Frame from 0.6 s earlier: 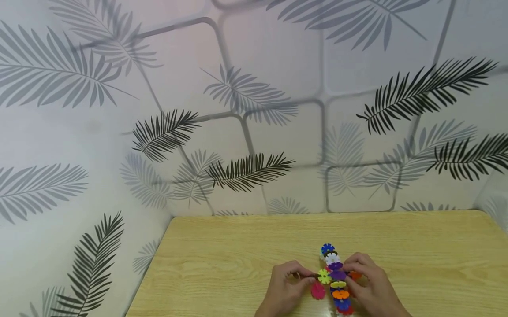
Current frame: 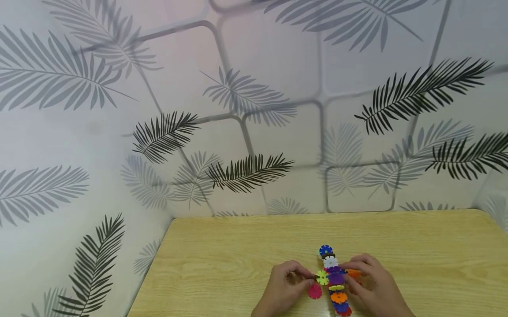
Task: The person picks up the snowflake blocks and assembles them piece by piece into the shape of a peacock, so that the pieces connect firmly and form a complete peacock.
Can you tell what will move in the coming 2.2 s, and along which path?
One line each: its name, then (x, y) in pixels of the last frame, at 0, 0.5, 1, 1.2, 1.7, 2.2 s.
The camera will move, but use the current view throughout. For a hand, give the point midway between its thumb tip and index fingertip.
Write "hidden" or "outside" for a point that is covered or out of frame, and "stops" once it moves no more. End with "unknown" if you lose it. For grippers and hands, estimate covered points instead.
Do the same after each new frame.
left hand: (311, 269) (309, 271) (316, 290) (325, 298) (334, 304) (326, 293)
right hand: (336, 264) (343, 271) (341, 257) (341, 250) (336, 241) (345, 237)

